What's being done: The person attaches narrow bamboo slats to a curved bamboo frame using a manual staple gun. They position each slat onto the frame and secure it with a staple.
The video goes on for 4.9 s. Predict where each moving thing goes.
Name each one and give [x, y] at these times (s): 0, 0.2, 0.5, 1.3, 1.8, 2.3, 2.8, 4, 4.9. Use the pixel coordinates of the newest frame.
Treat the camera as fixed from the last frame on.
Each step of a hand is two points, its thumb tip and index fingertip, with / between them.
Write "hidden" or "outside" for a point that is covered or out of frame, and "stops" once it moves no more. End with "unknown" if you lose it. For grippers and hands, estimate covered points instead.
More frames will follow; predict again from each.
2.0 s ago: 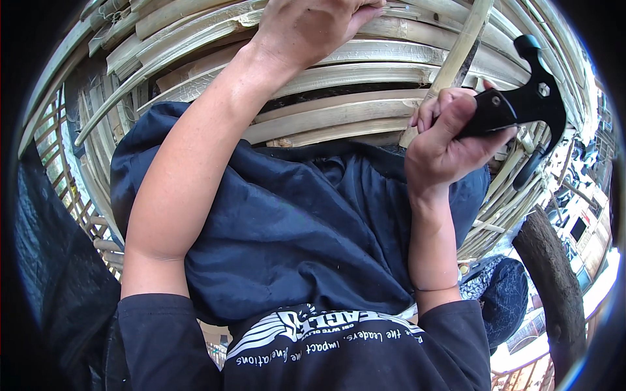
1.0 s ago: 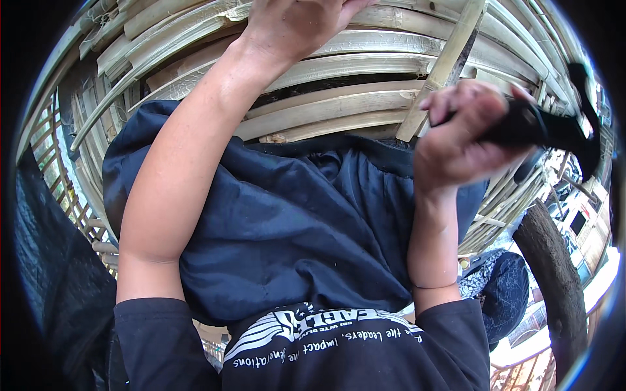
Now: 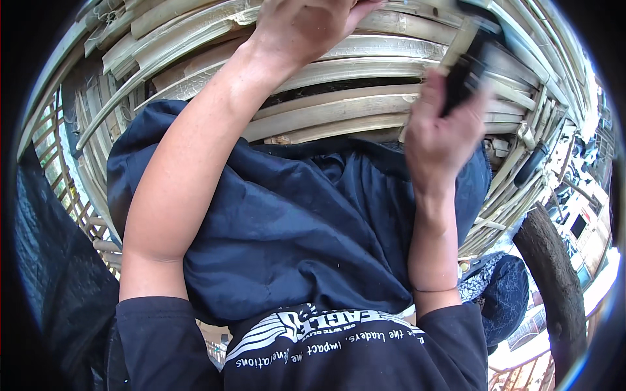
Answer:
black multi-tool claw hammer: [468, 64] [550, 161] [541, 151] [550, 187] [533, 106] [454, 57] [445, 54] [511, 115] [460, 67]
long narrow bamboo slat: [210, 32] [207, 33] [205, 31] [205, 34] [201, 35] [200, 34] [201, 35] [191, 39] [203, 29]
right hand: [451, 76]/[466, 76] [473, 86]/[495, 80] [472, 91]/[489, 85] [480, 100]/[468, 96] [466, 101]/[478, 83] [461, 87]/[455, 90] [424, 78]/[436, 81] [438, 81]/[434, 86] [420, 82]/[427, 83]

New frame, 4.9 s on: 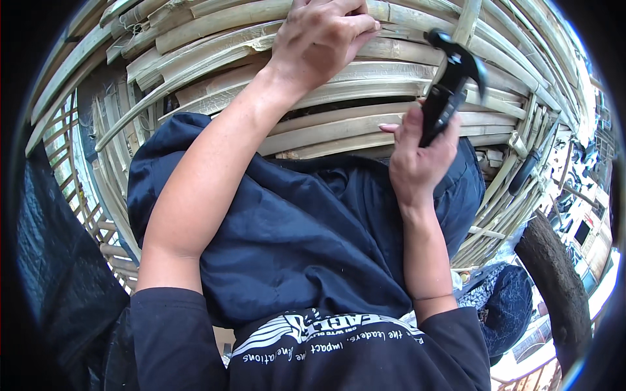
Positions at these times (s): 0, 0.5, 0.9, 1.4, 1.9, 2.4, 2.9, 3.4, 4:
black multi-tool claw hammer: [448, 88] [439, 82] [454, 88] [453, 85] [463, 98] [490, 131] [456, 88] [455, 84] [451, 84]
long narrow bamboo slat: [223, 53] [220, 53] [219, 52] [220, 50] [220, 48] [218, 50] [230, 49] [234, 44] [236, 35]
left hand: [378, 29]/[371, 28] [379, 32]/[373, 31] [379, 28]/[371, 28] [380, 26]/[373, 27] [378, 32]/[373, 31] [377, 33]/[371, 32] [377, 37]/[375, 28] [379, 32]/[375, 23] [383, 22]/[386, 13]
right hand: [412, 103]/[419, 104] [402, 104]/[418, 100] [419, 105]/[426, 105] [425, 104]/[431, 102] [418, 105]/[424, 112] [432, 111]/[440, 109] [427, 94]/[427, 98] [425, 93]/[427, 95] [421, 91]/[421, 92]

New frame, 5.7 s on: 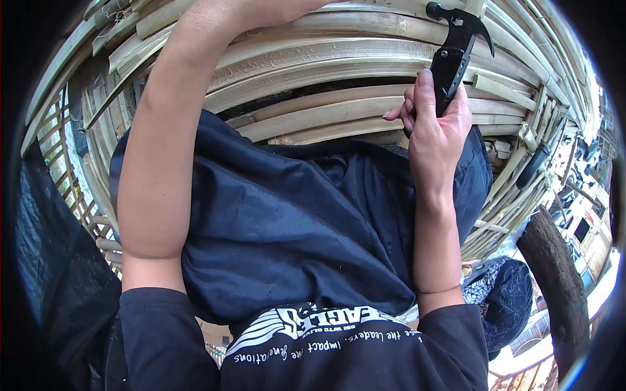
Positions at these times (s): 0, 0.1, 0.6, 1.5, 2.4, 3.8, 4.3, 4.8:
black multi-tool claw hammer: [451, 59] [451, 59] [448, 59] [446, 59] [444, 60] [581, 131] [551, 56] [419, 21]
long narrow bamboo slat: [176, 35] [176, 36] [175, 38] [178, 37] [213, 27] [210, 36] stops
right hand: [421, 70]/[419, 76] [421, 70]/[419, 77] [417, 72]/[416, 78] [415, 72]/[413, 78] [411, 76]/[411, 78] [529, 93]/[534, 67] [507, 68]/[522, 60] [420, 42]/[433, 39]

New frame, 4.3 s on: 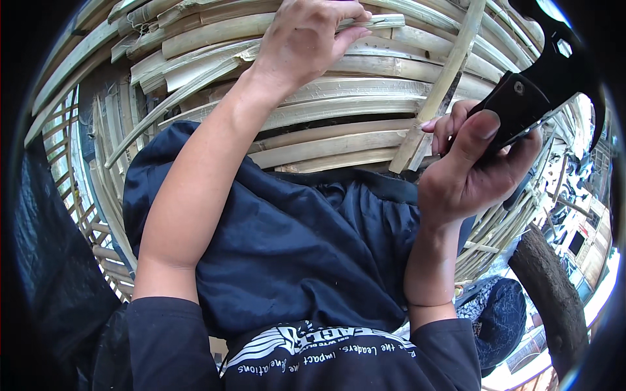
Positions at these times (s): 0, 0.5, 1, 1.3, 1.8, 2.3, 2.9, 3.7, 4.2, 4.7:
black multi-tool claw hammer: [523, 93] [413, 64] [521, 96] [501, 89] [416, 65] [535, 137] [535, 127] [450, 64] [424, 63] [535, 128]
long narrow bamboo slat: [231, 65] [227, 67] [228, 64] [228, 67] [228, 68] [227, 64] [222, 64] [224, 74] [220, 75] [219, 69]
right hand: [481, 109]/[499, 98] [413, 85]/[425, 80] [456, 96]/[462, 84] [440, 95]/[448, 91] [400, 92]/[415, 91] [441, 90]/[449, 95] [461, 96]/[444, 112] [413, 84]/[423, 87] [423, 81]/[428, 92] [450, 90]/[440, 104]

